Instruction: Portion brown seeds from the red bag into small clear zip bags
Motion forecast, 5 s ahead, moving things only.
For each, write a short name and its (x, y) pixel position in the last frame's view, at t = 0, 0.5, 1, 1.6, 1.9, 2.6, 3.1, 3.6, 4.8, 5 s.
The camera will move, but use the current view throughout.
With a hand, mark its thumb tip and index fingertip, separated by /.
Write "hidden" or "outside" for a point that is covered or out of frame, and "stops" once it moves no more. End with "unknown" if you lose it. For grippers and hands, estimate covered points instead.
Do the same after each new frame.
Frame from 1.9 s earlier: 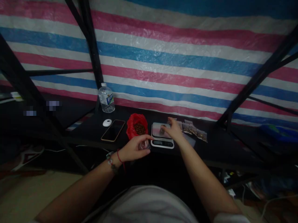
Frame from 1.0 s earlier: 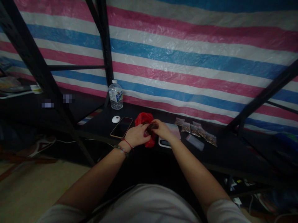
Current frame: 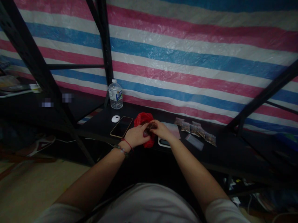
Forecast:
small clear zip bag: (147, 132) (146, 130) (151, 136) (158, 144) (162, 140) (164, 141) (165, 136) (158, 151) (148, 135) (149, 135)
small clear measuring cup: (152, 126) (157, 123) (169, 128) stops
left hand: (149, 136)/(149, 123) (149, 135)/(146, 122) (156, 142)/(154, 124) (163, 154)/(162, 129) (156, 138)/(155, 134) (155, 135)/(154, 127) (157, 139)/(156, 133) (163, 163)/(166, 142) (154, 139)/(151, 130) (155, 140)/(152, 130)
right hand: (151, 131)/(149, 124) (154, 128)/(154, 120) (168, 130)/(169, 124) (161, 146)/(157, 147) (168, 142)/(165, 140) (168, 147)/(165, 137) (176, 141)/(167, 137) (159, 154)/(157, 153) (167, 129)/(169, 124) (165, 130)/(165, 122)

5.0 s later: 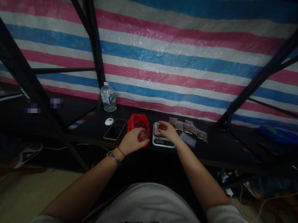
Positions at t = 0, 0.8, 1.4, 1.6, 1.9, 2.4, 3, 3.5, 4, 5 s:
red plastic bag of seeds: (138, 126) (138, 126) (138, 129) stops
small clear zip bag: (143, 135) (145, 137) hidden hidden hidden (127, 132) (127, 134) (127, 135) (127, 135) (126, 132)
small clear measuring cup: (162, 127) (152, 133) (145, 127) (143, 128) (141, 129) (141, 127) (144, 132) (143, 130) (142, 129) (141, 127)
right hand: (158, 130)/(158, 122) (153, 139)/(149, 130) (147, 129)/(144, 127) (145, 129)/(141, 128) (143, 131)/(139, 130) (141, 132)/(138, 127) (145, 136)/(143, 136) (143, 135)/(139, 131) (142, 134)/(139, 128) (142, 129)/(139, 128)

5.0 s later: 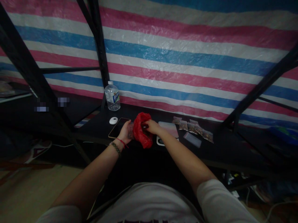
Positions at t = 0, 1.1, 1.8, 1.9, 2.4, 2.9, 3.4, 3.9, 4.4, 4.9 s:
small clear zip bag: (130, 131) hidden (146, 135) (151, 140) (158, 147) (162, 136) (158, 150) (151, 141) (152, 141) (154, 142)
small clear measuring cup: (145, 126) (156, 122) (170, 126) (170, 127) (170, 127) (170, 127) (170, 127) (169, 128) (165, 131) (162, 140)
right hand: (146, 129)/(143, 127) (154, 126)/(153, 120) (166, 128)/(166, 124) (162, 136)/(159, 134) (164, 146)/(156, 144) (173, 137)/(168, 130) (161, 154)/(156, 148) (169, 127)/(172, 120) (162, 136)/(161, 126) (160, 144)/(156, 134)

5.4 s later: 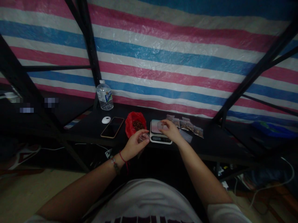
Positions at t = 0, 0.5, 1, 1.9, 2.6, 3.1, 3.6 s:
small clear zip bag: (143, 138) (139, 149) (150, 140) (152, 142) (152, 145) (153, 147) (151, 142)
left hand: (149, 140)/(149, 133) (140, 136)/(152, 139) (153, 147)/(152, 146) (147, 136)/(146, 137) (150, 141)/(150, 142) (150, 142)/(149, 144) (146, 137)/(145, 138)
right hand: (160, 130)/(160, 122) (154, 133)/(153, 127) (156, 136)/(156, 135) (155, 135)/(156, 136) (151, 141)/(151, 142) (153, 142)/(153, 143) (155, 136)/(156, 135)

